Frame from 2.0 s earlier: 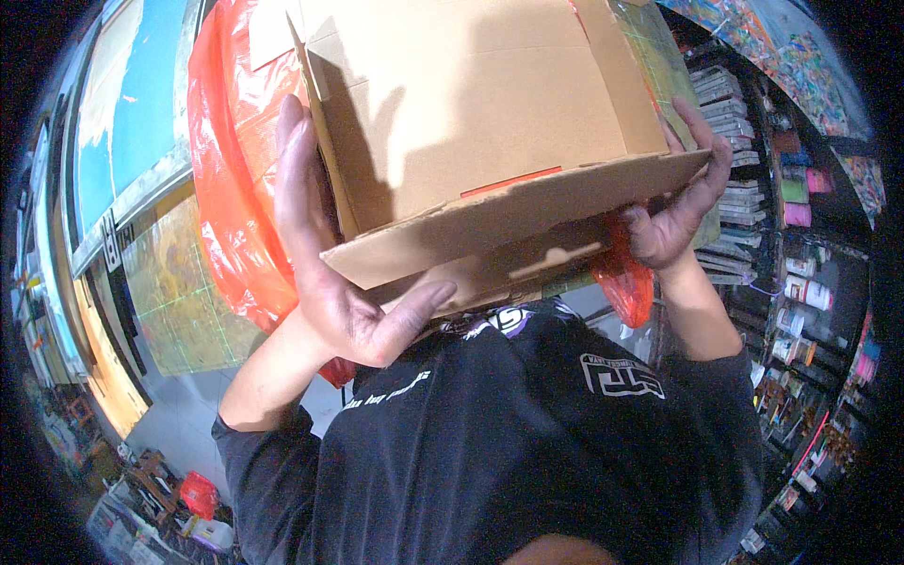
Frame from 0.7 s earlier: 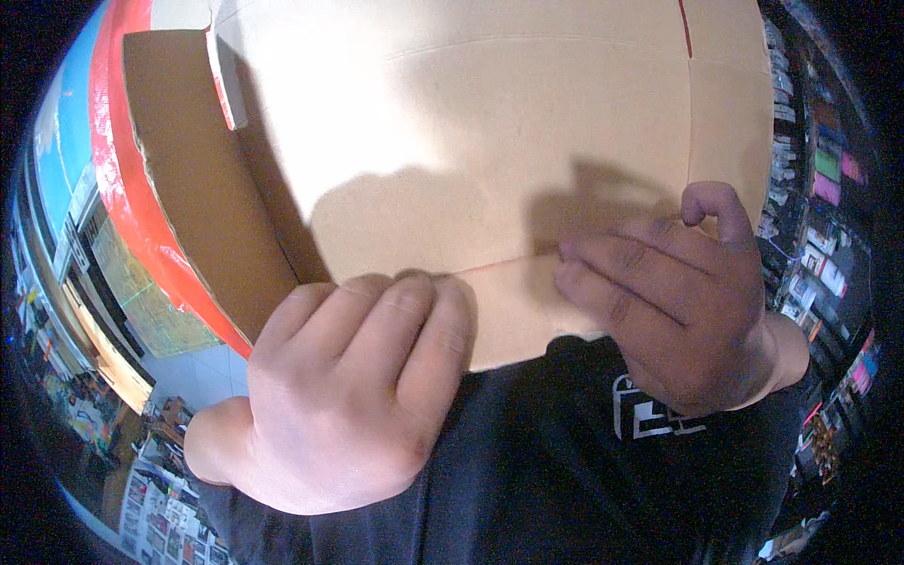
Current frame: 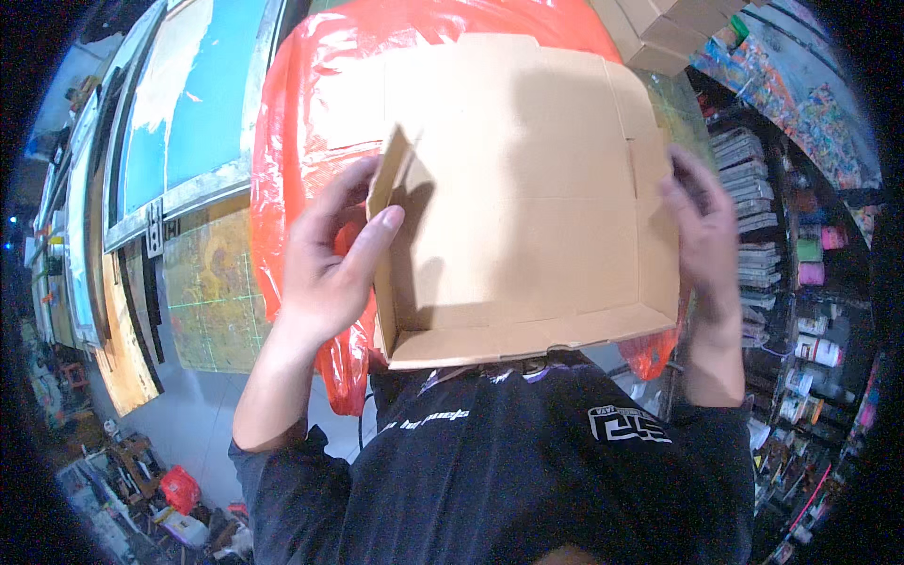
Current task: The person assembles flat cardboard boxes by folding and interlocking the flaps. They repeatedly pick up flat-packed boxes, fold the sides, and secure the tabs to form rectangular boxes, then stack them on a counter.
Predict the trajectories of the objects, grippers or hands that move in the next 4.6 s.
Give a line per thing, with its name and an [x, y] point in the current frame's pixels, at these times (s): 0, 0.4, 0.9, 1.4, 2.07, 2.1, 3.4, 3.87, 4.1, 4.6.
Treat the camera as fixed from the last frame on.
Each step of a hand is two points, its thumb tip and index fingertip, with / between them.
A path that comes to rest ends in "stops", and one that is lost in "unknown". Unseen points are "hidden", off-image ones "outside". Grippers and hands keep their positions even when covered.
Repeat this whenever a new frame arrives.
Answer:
brown cardboard box: [520, 219] [510, 226] [527, 223] [526, 215] [511, 219] [509, 219] [496, 222] [525, 213] [547, 233] [561, 229]
left hand: [380, 206]/[375, 164] [412, 227]/[420, 219] [417, 212]/[422, 213] [415, 215]/[425, 213] [427, 92]/[408, 67] [415, 102]/[387, 66] [359, 188]/[374, 147] [351, 178]/[369, 152] [265, 220]/[323, 168] [260, 296]/[269, 150]
right hand: [663, 179]/[658, 153] [625, 218]/[601, 204] [622, 200]/[609, 189] [620, 207]/[599, 194] [627, 214]/[594, 196] [625, 215]/[591, 197] [615, 231]/[595, 210] [640, 182]/[668, 159] [651, 181]/[718, 149] [722, 212]/[709, 129]

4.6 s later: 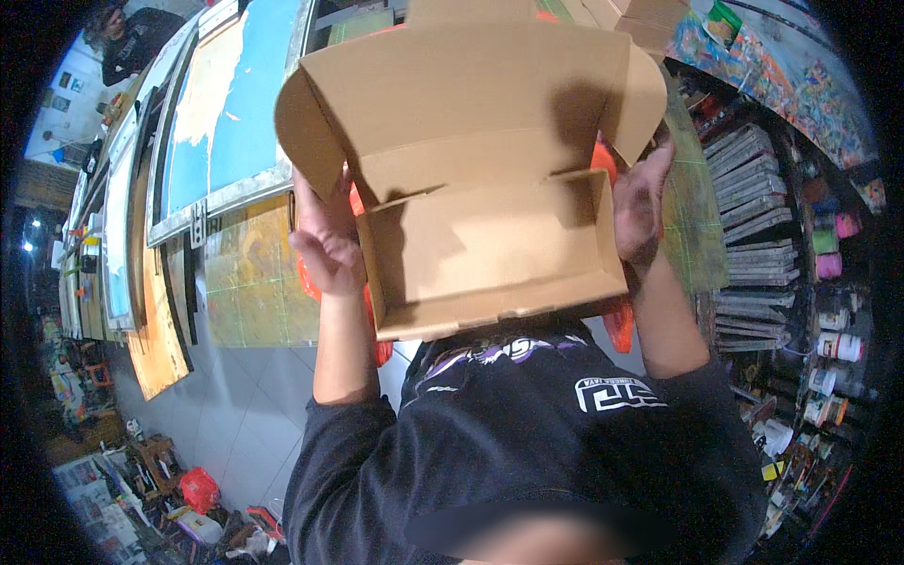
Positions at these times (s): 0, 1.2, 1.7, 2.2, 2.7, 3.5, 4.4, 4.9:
brown cardboard box: [480, 191] [478, 262] [475, 246] [465, 221] [473, 147] [451, 150] stops
left hand: [280, 232]/[295, 151] [299, 274]/[337, 210] [341, 268]/[337, 196] [290, 241]/[337, 186] [307, 161]/[333, 122] [423, 211]/[378, 159] [418, 200]/[379, 162] [425, 203]/[394, 168]
right hand: [636, 168]/[636, 106] [655, 257]/[642, 184] [657, 252]/[650, 207] [632, 219]/[596, 162] [597, 149]/[575, 111] [508, 202]/[521, 155] [506, 197]/[523, 155] [500, 207]/[500, 178]

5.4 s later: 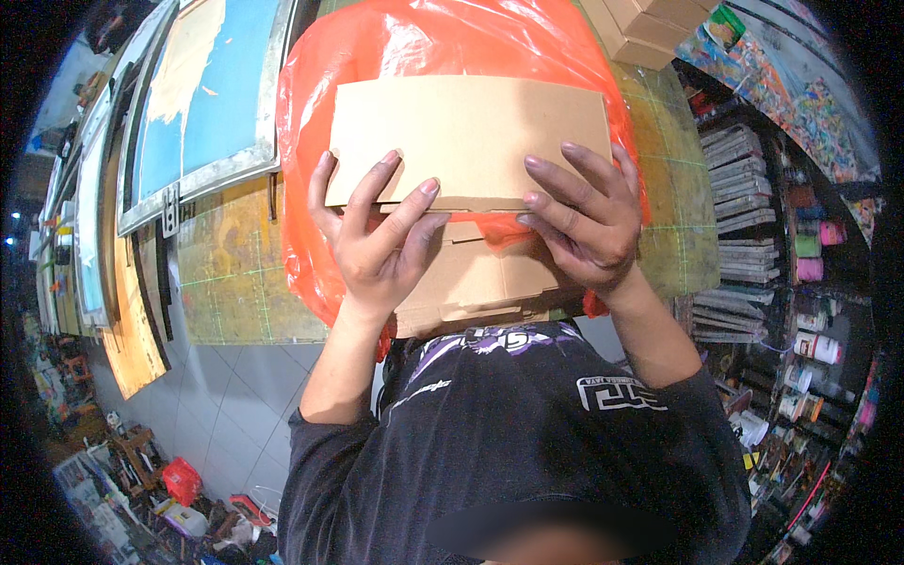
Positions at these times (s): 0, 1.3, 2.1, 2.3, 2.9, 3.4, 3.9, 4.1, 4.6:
brown cardboard box: [469, 141] [519, 122] hidden hidden hidden hidden hidden hidden hidden
left hand: [444, 215]/[434, 189] [381, 203]/[283, 136] [366, 205]/[313, 154] [375, 216]/[326, 167] [402, 212]/[354, 171] [406, 210]/[358, 168] [405, 215]/[357, 173] [421, 246]/[389, 206] [467, 331]/[441, 274]
right hand: [528, 223]/[526, 198] [615, 220]/[656, 112] unknown

